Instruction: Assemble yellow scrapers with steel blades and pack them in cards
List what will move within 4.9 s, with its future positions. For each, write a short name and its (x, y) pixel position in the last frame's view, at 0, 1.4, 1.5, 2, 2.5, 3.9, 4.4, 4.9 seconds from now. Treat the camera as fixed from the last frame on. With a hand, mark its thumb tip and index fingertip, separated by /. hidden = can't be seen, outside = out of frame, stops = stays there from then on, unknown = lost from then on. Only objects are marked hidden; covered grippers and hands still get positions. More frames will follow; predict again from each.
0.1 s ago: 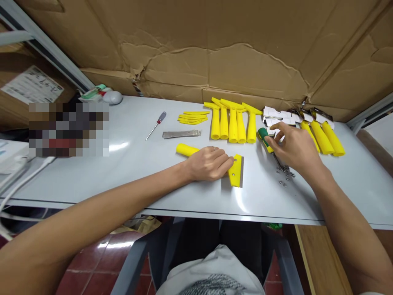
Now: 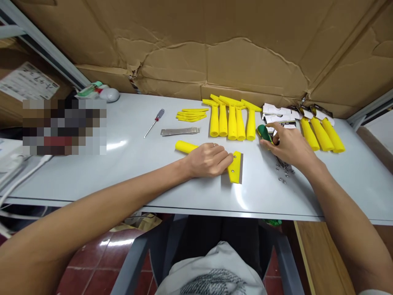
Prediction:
green and yellow screwdriver: (266, 139) (259, 128) (260, 127) (260, 135) (269, 137) (262, 139) (267, 139) (268, 141)
left hand: (232, 158)/(224, 161) (235, 163)/(231, 163) (235, 163)/(231, 163) (237, 169)/(234, 165) stops
right hand: (263, 141)/(266, 128) (255, 135)/(279, 97) (255, 136)/(277, 97) (245, 162)/(286, 113) (251, 153)/(293, 110) (260, 157)/(288, 112) (269, 149)/(297, 114) (277, 149)/(301, 119)

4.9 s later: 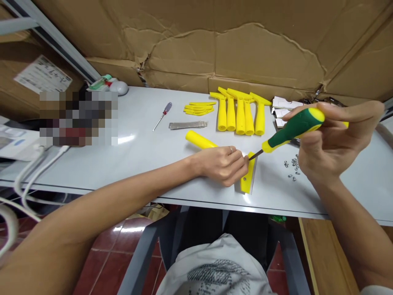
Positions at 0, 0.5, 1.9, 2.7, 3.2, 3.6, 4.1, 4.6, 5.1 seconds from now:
yellow scraper with steel blade: (228, 160) (228, 161) (230, 159) (232, 153) (236, 149) stops
green and yellow screwdriver: (286, 134) (281, 133) (292, 115) (281, 123) (280, 125) (281, 118) (280, 117) (279, 119) (273, 120)
left hand: (247, 162)/(243, 161) (247, 162)/(244, 161) (244, 159)/(244, 157) (238, 157)/(233, 150) (243, 155)/(236, 148) (241, 154)/(235, 148) (239, 152)/(235, 148) stops
right hand: (294, 143)/(325, 110) (293, 145)/(320, 111) (288, 115)/(321, 87) (288, 113)/(292, 107) (277, 119)/(283, 105) (277, 119)/(295, 96) (266, 128)/(297, 92) (263, 133)/(293, 91) (267, 137)/(288, 91)

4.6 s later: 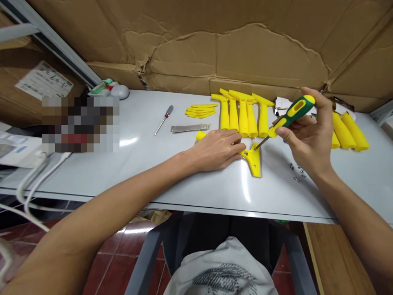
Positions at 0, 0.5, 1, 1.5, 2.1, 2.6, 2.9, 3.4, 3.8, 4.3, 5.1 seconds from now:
green and yellow screwdriver: (285, 121) (280, 123) (282, 122) (307, 112) (284, 120) (280, 122) (281, 121) (277, 124) (275, 125) (283, 126) (278, 125)
right hand: (268, 136)/(300, 92) (274, 140)/(296, 93) (264, 137)/(304, 92) (286, 126)/(345, 76) (282, 129)/(310, 89) (279, 135)/(304, 91) (276, 136)/(304, 92) (274, 140)/(297, 95) (268, 149)/(295, 97) (262, 136)/(305, 104) (280, 141)/(302, 101)

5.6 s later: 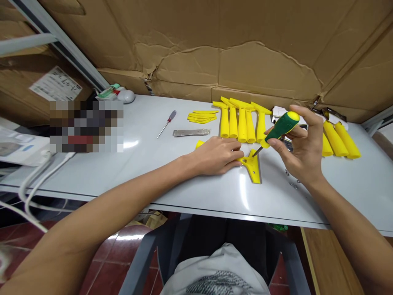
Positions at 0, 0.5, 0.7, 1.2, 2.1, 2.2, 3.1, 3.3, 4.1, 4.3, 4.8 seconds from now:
green and yellow screwdriver: (274, 134) (277, 131) (277, 130) (274, 131) (269, 131) (268, 131) (286, 127) (279, 129) (273, 130) (274, 131) (275, 134)
left hand: (242, 162)/(237, 158) (242, 163)/(237, 159) (242, 163)/(236, 159) (241, 162)/(237, 159) (238, 155)/(240, 154) (239, 157)/(240, 154) (242, 161)/(237, 157) (241, 159)/(237, 155) (237, 156)/(237, 155) (239, 158)/(237, 155) (243, 168)/(240, 163)
right hand: (263, 148)/(290, 108) (275, 140)/(295, 100) (275, 140)/(294, 101) (275, 142)/(290, 103) (270, 146)/(277, 106) (264, 146)/(279, 105) (270, 138)/(313, 100) (275, 137)/(303, 97) (273, 146)/(287, 104) (269, 146)/(286, 107) (261, 146)/(291, 109)

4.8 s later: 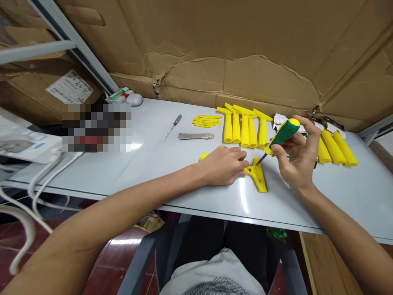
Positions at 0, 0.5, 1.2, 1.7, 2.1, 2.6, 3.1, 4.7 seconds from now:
yellow scraper with steel blade: (240, 168) (238, 163) (237, 159) (237, 159) (237, 160) (240, 168) (243, 167) (223, 127)
green and yellow screwdriver: (277, 140) (280, 138) (276, 140) (276, 140) (275, 141) (276, 143) (287, 131) (270, 150)
left hand: (245, 172)/(242, 167) (245, 167)/(242, 162) (239, 160)/(241, 160) (237, 159)/(242, 160) (239, 160)/(242, 160) (245, 172)/(243, 166) (246, 173)/(252, 163) (236, 113)/(231, 126)
right hand: (263, 151)/(292, 118) (280, 148)/(296, 112) (276, 154)/(291, 117) (277, 152)/(290, 117) (274, 155)/(289, 121) (270, 150)/(288, 125) (287, 139)/(306, 112) unknown

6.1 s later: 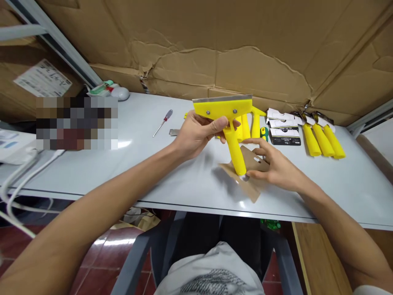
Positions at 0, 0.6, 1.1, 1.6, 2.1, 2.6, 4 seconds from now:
yellow scraper with steel blade: (228, 126) (216, 106) (223, 104) (220, 104) (238, 126) (263, 166) (344, 143)
black and white packaging card: (247, 170) (252, 139) (247, 149) (254, 138) (255, 143) (251, 148) (342, 123)
left hand: (232, 118)/(230, 121) (205, 81)/(215, 97) (212, 90)/(215, 100) (213, 99)/(209, 103) (232, 124)/(223, 122) (247, 145)/(239, 153) (226, 128)/(230, 116)
right hand: (247, 172)/(243, 144) (273, 160)/(259, 121) (251, 150)/(249, 143) (256, 145)/(268, 117) (253, 157)/(265, 115) (252, 160)/(271, 111) (336, 121)/(338, 120)

